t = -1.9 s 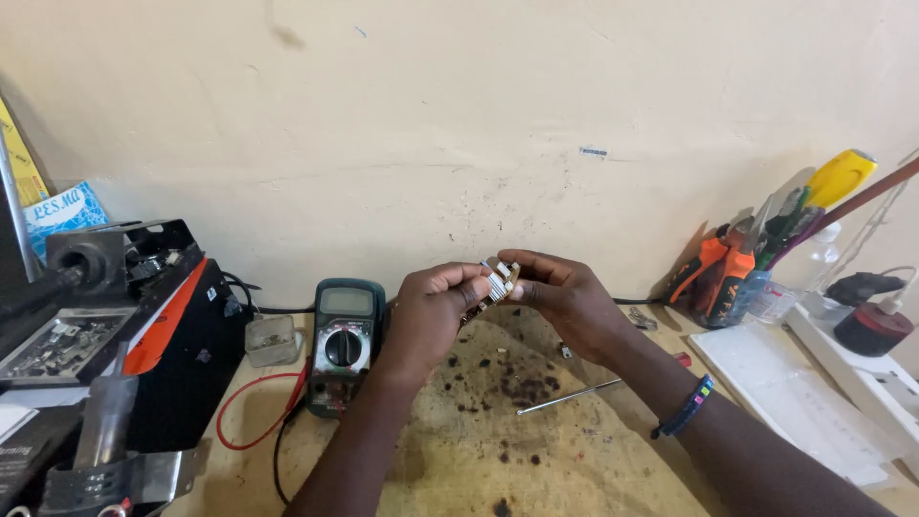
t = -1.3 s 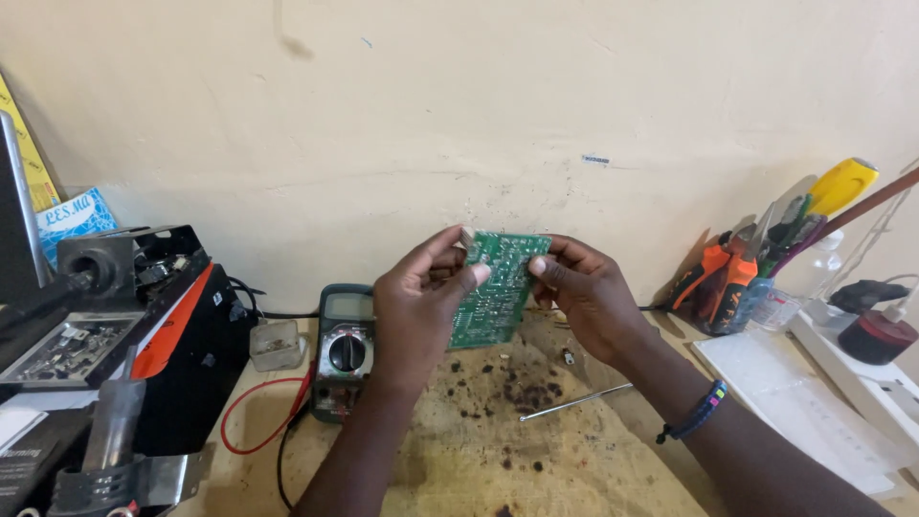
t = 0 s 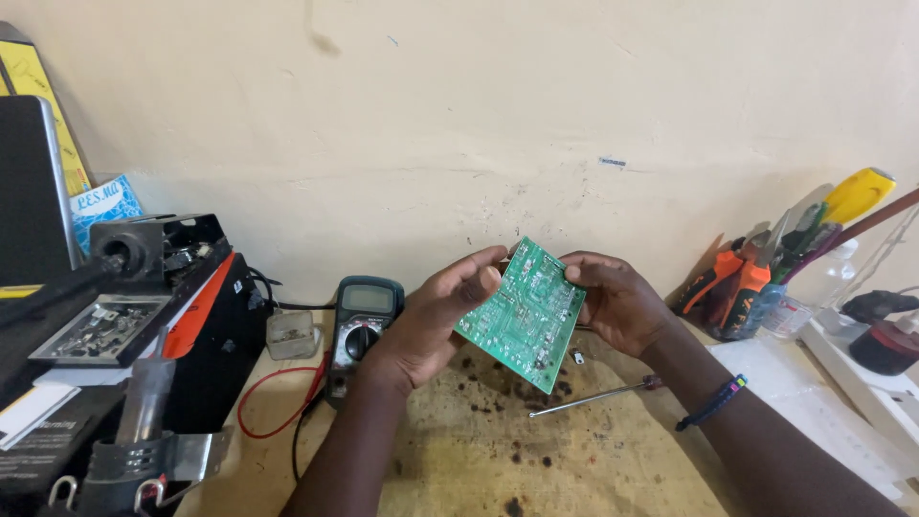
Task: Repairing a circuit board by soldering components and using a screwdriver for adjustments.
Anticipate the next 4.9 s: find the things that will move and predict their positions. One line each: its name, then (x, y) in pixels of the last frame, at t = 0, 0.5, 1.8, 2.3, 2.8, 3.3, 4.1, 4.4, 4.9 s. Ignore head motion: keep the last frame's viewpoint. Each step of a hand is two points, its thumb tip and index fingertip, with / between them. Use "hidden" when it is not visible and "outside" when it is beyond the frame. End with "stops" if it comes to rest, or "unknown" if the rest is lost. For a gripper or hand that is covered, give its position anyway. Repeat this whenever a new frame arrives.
green and tan circuit board: (524, 314) (551, 290) (583, 291) (524, 313) (484, 309) (474, 306) stops
black corded soldering iron: (66, 287) (66, 287) (153, 122) (651, 203) (622, 231) (609, 229) (598, 234) stops
left hand: (477, 274)/(490, 251) (541, 295)/(537, 271) (557, 407)/(565, 405) (509, 283)/(504, 282) (471, 277)/(442, 279) (458, 275)/(424, 274) (455, 277)/(432, 276) (456, 279)/(434, 281) (455, 281)/(433, 285)
right hand: (569, 272)/(548, 267) (595, 287)/(600, 282) (187, 155)/(165, 128) (692, 171)/(686, 176) (645, 205)/(638, 213) (583, 219)/(606, 224) (568, 226)/(590, 234) stops

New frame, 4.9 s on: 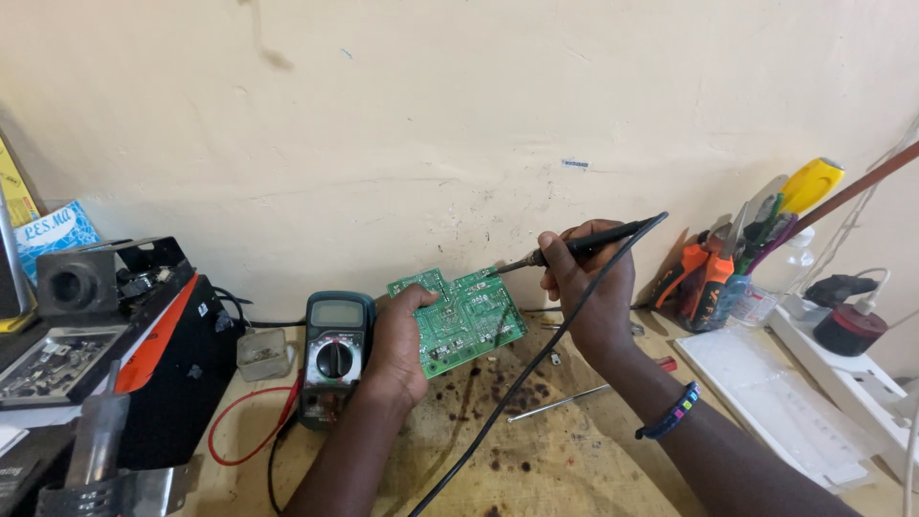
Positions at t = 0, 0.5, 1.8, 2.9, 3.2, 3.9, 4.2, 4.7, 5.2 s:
right hand: (547, 237)/(571, 244) (549, 237)/(573, 241) (547, 239)/(569, 245) (532, 248)/(556, 249) (531, 249)/(555, 249) (542, 242)/(565, 245) stops

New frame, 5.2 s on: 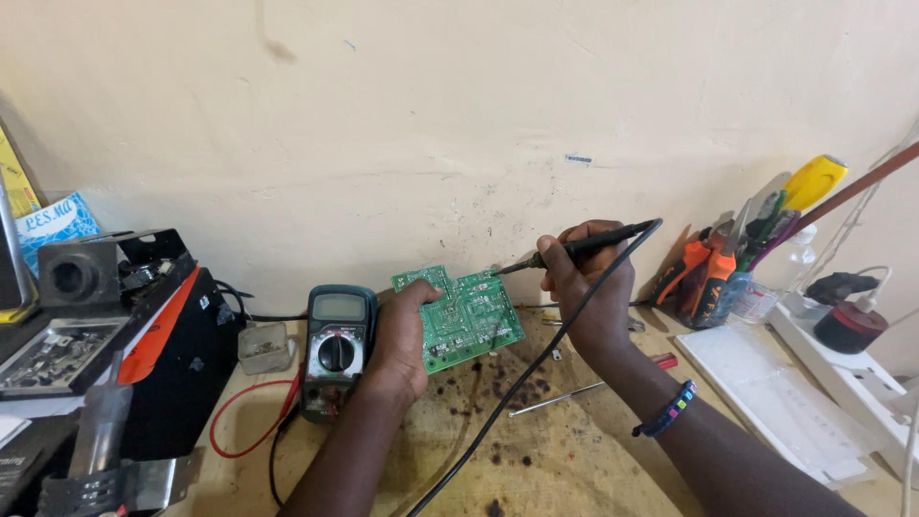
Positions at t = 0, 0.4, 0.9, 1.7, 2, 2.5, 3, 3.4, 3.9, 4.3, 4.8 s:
black corded soldering iron: (576, 247) (577, 248) (585, 247) (596, 240) stops
left hand: (443, 291)/(426, 291) (445, 290)/(426, 292) (446, 287)/(418, 286) (443, 292)/(430, 283) (438, 294)/(431, 285) (433, 299)/(437, 274) (434, 297)/(436, 275) (435, 303)/(434, 283) stops
right hand: (548, 238)/(570, 240) (549, 240)/(572, 239) (555, 233)/(582, 236) (573, 226)/(592, 232) stops

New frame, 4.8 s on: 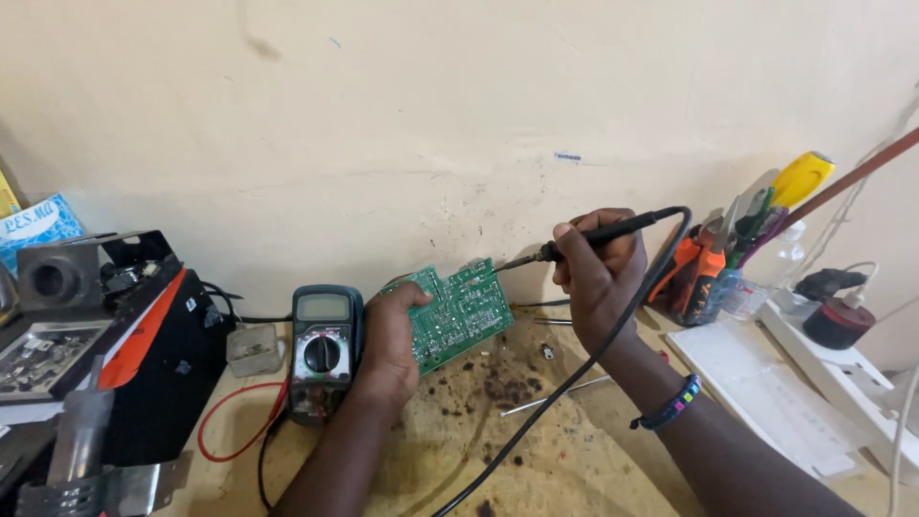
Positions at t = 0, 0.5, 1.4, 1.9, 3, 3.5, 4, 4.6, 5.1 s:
green and tan circuit board: (451, 313) (452, 311) (454, 313) (454, 314) (453, 311) (453, 311) (455, 312) (454, 312) (550, 333)
black corded soldering iron: (582, 240) (576, 239) (571, 241) (571, 241) (584, 246) (586, 245) (582, 245) (589, 248) (297, 161)
left hand: (421, 304)/(421, 286) (425, 299)/(421, 287) (431, 296)/(410, 282) (429, 298)/(408, 283) (421, 298)/(418, 272) (420, 298)/(420, 273) (423, 300)/(422, 280) (421, 297)/(422, 271) (530, 280)/(511, 284)
right hand: (563, 225)/(576, 230) (558, 227)/(571, 232) (554, 229)/(569, 233) (553, 227)/(569, 232) (560, 227)/(574, 232) (562, 227)/(577, 230) (562, 226)/(575, 232) (566, 229)/(581, 236) (410, 176)/(436, 168)

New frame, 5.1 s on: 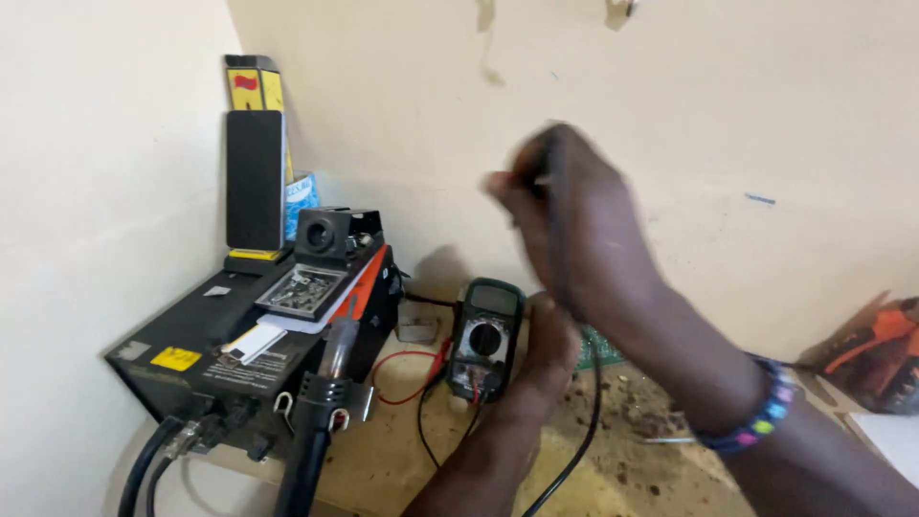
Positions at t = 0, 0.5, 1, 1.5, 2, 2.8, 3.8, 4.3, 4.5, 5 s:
green and tan circuit board: (596, 348) (638, 346) (612, 329) (607, 335) (517, 327) (502, 325) (509, 314) (510, 315) (509, 314) (515, 322)
black corded soldering iron: (540, 172) (247, 252) (299, 219) (304, 250) (162, 308) stops
left hand: (576, 293)/(557, 296) (595, 302)/(582, 292) (594, 308)/(586, 292) (582, 329)/(575, 312) (509, 306)/(501, 283) (493, 301)/(487, 278) (485, 284)/(434, 255) (562, 323)/(488, 254) (563, 318)/(484, 252) (549, 317)/(480, 244)
right hand: (491, 185)/(518, 178) (115, 304)/(93, 291) (272, 252)/(277, 232) (291, 268)/(295, 253) (534, 230)/(529, 219) (561, 336)/(547, 319) (563, 296)/(552, 290) (549, 301)/(537, 298) (545, 299)/(534, 296) (569, 271)/(554, 265)

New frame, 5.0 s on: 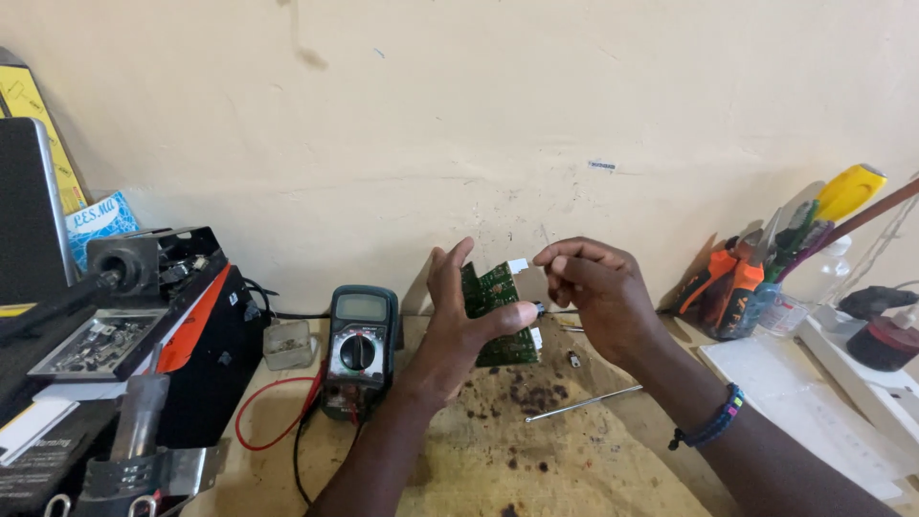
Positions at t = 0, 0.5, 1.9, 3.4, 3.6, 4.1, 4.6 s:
green and tan circuit board: (501, 313) (487, 328) (495, 335) (493, 335) stops
thin metal wire piece: (547, 241) (532, 254) (516, 278) stops
left hand: (532, 306)/(467, 236) (444, 274)/(515, 274) (468, 281)/(524, 288) (468, 282)/(518, 294) (468, 281)/(519, 293) (464, 283)/(512, 293) (465, 281)/(506, 292)
right hand: (557, 261)/(542, 256) (553, 256)/(547, 247) (539, 275)/(523, 274) (537, 278)/(521, 276) (531, 277)/(522, 276) (523, 289)/(518, 278) (522, 297)/(513, 288)

